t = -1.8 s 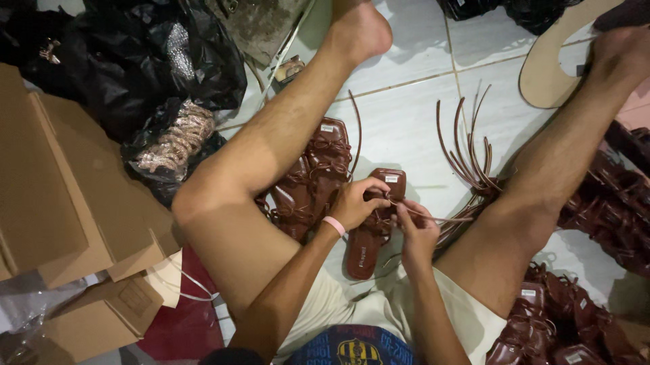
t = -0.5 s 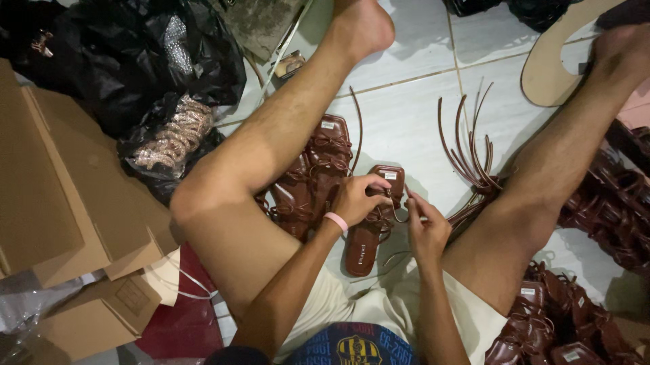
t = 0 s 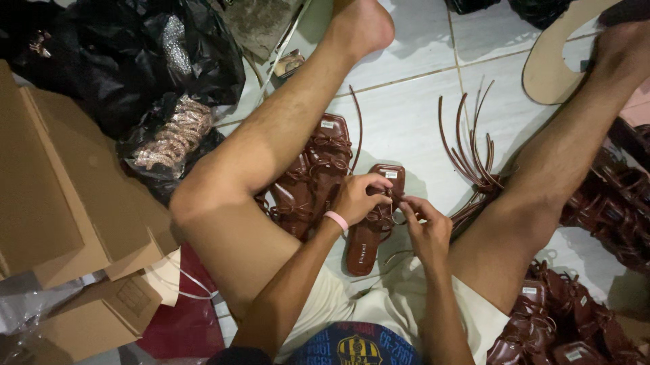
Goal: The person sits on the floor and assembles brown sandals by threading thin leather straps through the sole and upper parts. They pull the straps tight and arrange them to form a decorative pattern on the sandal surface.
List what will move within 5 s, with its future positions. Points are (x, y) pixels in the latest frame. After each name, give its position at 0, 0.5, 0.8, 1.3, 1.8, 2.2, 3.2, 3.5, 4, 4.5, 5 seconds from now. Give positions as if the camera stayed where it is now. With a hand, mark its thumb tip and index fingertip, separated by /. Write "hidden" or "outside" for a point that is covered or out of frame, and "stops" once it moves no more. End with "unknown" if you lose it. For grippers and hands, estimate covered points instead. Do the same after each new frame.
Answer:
thin brown leather strap: (402, 221) (402, 220) (402, 219) (404, 220) (406, 210) (406, 208) (406, 200) (407, 204) (422, 206) (417, 209) (403, 205)
right hand: (403, 205)/(405, 196) (406, 201)/(404, 197) (407, 199)/(405, 195) (405, 197)/(403, 195) (405, 193)/(407, 188) (403, 201)/(404, 192) (401, 194)/(399, 185) (409, 195)/(408, 181) (443, 200)/(443, 196) (404, 207)/(409, 193) (397, 204)/(401, 190)

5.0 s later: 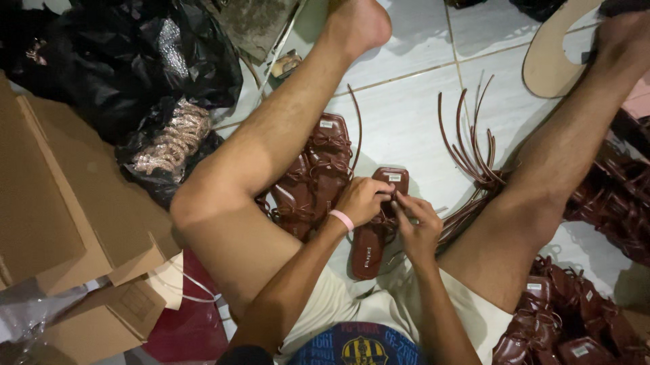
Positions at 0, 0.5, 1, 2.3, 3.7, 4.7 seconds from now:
brown leather sandal: (377, 223) (377, 225) (377, 223) (385, 221) (386, 222) (390, 228)
thin brown leather strap: (402, 205) (401, 204) (399, 203) (407, 201) (401, 158) (442, 150)
left hand: (383, 194)/(391, 186) (387, 196)/(397, 185) (388, 197)/(393, 189) (389, 182)/(390, 176) (394, 173)/(395, 149) (418, 196)/(416, 186)
right hand: (396, 205)/(399, 190) (397, 203)/(403, 191) (397, 205)/(399, 200) (406, 205)/(410, 190) (397, 204)/(400, 195) (477, 151)/(482, 147)

